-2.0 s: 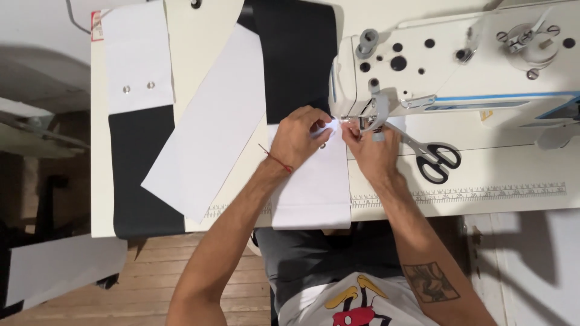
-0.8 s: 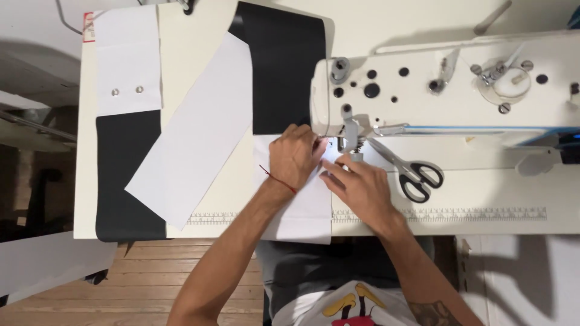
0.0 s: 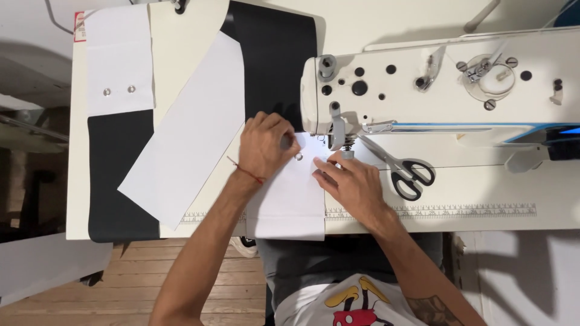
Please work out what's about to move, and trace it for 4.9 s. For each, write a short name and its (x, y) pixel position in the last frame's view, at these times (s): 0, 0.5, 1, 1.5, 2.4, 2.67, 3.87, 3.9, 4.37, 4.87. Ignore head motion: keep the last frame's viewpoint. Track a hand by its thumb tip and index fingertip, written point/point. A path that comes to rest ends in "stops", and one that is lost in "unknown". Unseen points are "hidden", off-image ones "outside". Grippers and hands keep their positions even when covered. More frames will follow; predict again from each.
black and white fabric strip with eyelets: (275, 100) (275, 103) (269, 75) (270, 61) (276, 98) (275, 99) (270, 100) stops
left hand: (293, 139)/(289, 137) (317, 159)/(309, 161) (302, 94)/(297, 98) (306, 82)/(308, 81) (320, 154)/(311, 130) (319, 154)/(312, 129) (313, 155)/(308, 126) stops
right hand: (317, 175)/(314, 163) (311, 175)/(314, 164) (315, 175)/(317, 163) (317, 172)/(323, 165) (347, 146)/(350, 142) (354, 139)/(351, 139) (474, 170)/(504, 154) (474, 170)/(504, 154) (472, 171)/(507, 154) (475, 178)/(520, 164)

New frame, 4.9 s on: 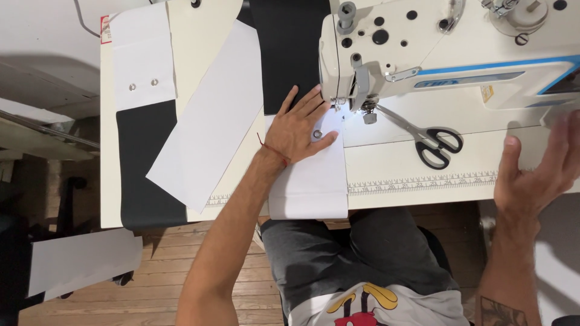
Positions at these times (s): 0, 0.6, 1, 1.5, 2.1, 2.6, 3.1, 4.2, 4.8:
black and white fabric strip with eyelets: (291, 80) (292, 79) (293, 78) (288, 78) (295, 76) (296, 76) (294, 71) (291, 55) (293, 49)
left hand: (336, 132)/(328, 106) (338, 131)/(328, 108) (339, 129)/(329, 104) (338, 126)/(329, 100) (345, 174)/(336, 113) (346, 173)/(337, 111) (345, 169)/(336, 106) (341, 149)/(329, 99) (339, 141)/(339, 80)
right hand: (514, 137)/(565, 116) (517, 138)/(573, 121) (522, 139)/(567, 125) (370, 224)/(378, 212) (350, 242)/(351, 241) (349, 244)/(343, 244) (348, 247)/(343, 246) (346, 249)/(352, 258) (358, 223)/(371, 209)

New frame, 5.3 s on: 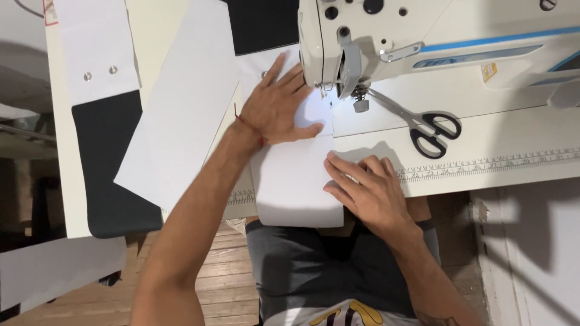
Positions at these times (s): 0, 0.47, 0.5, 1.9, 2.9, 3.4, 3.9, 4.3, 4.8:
black and white fabric strip with eyelets: (264, 22) (267, 24) (267, 22) (262, 12) outside outside outside outside outside
black-handled scissors: (415, 120) (415, 120) (415, 120) (415, 120) (415, 120) (415, 120) (415, 120) (415, 120) (402, 132)
left hand: (325, 126)/(325, 73) (325, 129)/(321, 65) (324, 127)/(323, 64) (318, 106)/(295, 62) (314, 93)/(301, 80) (313, 91)/(299, 83) (313, 93)/(294, 89) (261, 86)/(250, 69) (261, 100)/(229, 67)
right hand: (325, 184)/(327, 163) (328, 178)/(328, 161) (328, 178)/(328, 161) (363, 186)/(368, 160) (507, 128)/(541, 117) (514, 130)/(524, 142) unknown

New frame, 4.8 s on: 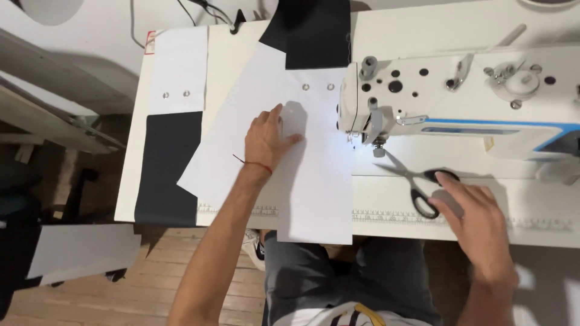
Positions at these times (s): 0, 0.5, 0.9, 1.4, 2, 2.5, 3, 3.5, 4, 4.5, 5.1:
black and white fabric strip with eyelets: (317, 43) (315, 35) (315, 39) (279, 60) (269, 62) (265, 71) (265, 68) (266, 71) (266, 66) (266, 65) (262, 61)
black-handled scissors: (416, 179) (416, 183) (426, 190) (332, 201) (311, 178) (328, 188) (340, 195) (322, 175) (298, 141) (301, 124) (299, 162)
left hand: (300, 134)/(278, 105) (301, 133)/(280, 116) (300, 126)/(282, 117) (245, 139)/(239, 147) (245, 155)/(245, 158) (235, 166)/(221, 154) (296, 100)/(288, 98) (269, 91)/(274, 96) (285, 94)/(287, 94) (282, 98)/(278, 94) (346, 56)/(353, 44)
right hand: (432, 201)/(438, 175) (431, 207)/(435, 177) (435, 209)/(450, 173) (345, 209)/(319, 221) (314, 176)/(301, 190) (337, 197)/(316, 211) (342, 207)/(324, 219) (331, 182)/(311, 201) (308, 136)/(284, 159) (306, 121)/(289, 138) (307, 162)/(288, 184)

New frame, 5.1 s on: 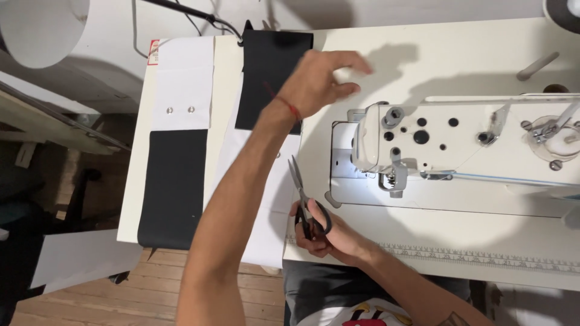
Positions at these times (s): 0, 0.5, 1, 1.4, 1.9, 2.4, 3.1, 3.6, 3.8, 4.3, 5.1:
black-handled scissors: (304, 197) (312, 192) (308, 187) (309, 185) (312, 185) (306, 184) (301, 180) (296, 155) (296, 158) (300, 149) (373, 241)
left hand: (355, 87)/(364, 77) (299, 120)/(293, 127) (306, 124)/(298, 119) (297, 113)/(302, 118) (301, 121)/(300, 120) (303, 125)/(300, 120) (291, 121)/(290, 123) (287, 122)/(287, 123) (287, 121)/(287, 123) (288, 121)/(291, 126) (380, 35)/(369, 41)
right hand: (311, 198)/(292, 218) (320, 195)/(297, 212) (316, 190)/(293, 206) (317, 187)/(296, 205) (319, 185)/(296, 199) (313, 184)/(290, 199) (316, 181)/(285, 195) (301, 157)/(282, 170) (296, 161)/(283, 173) (297, 153)/(288, 163) (370, 267)/(365, 244)

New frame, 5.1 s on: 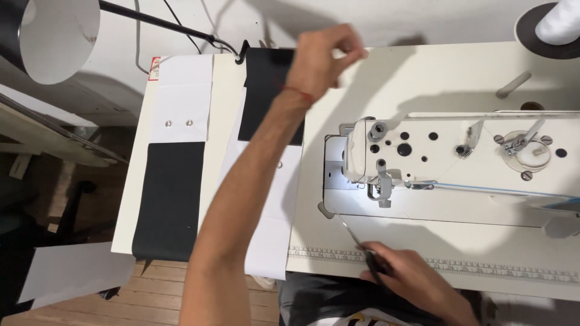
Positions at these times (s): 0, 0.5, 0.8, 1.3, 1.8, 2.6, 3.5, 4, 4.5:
black and white fabric strip with eyelets: (263, 101) (263, 101) (262, 120) (258, 134) (239, 149) outside outside outside outside
black-handled scissors: (364, 249) (465, 219) (459, 211) (454, 212) (454, 212) hidden hidden hidden hidden
left hand: (365, 54)/(355, 60) (232, 160)/(218, 177) (248, 238)/(215, 217) (247, 233)/(230, 218) (250, 227)/(235, 201) outside outside outside outside
right hand: (362, 274)/(357, 252) (459, 241)/(468, 216) (431, 243)/(433, 219) (326, 292)/(323, 264) (260, 283)/(288, 252) outside outside/(97, 297) (28, 262)/(42, 244) (67, 305)/(74, 279)

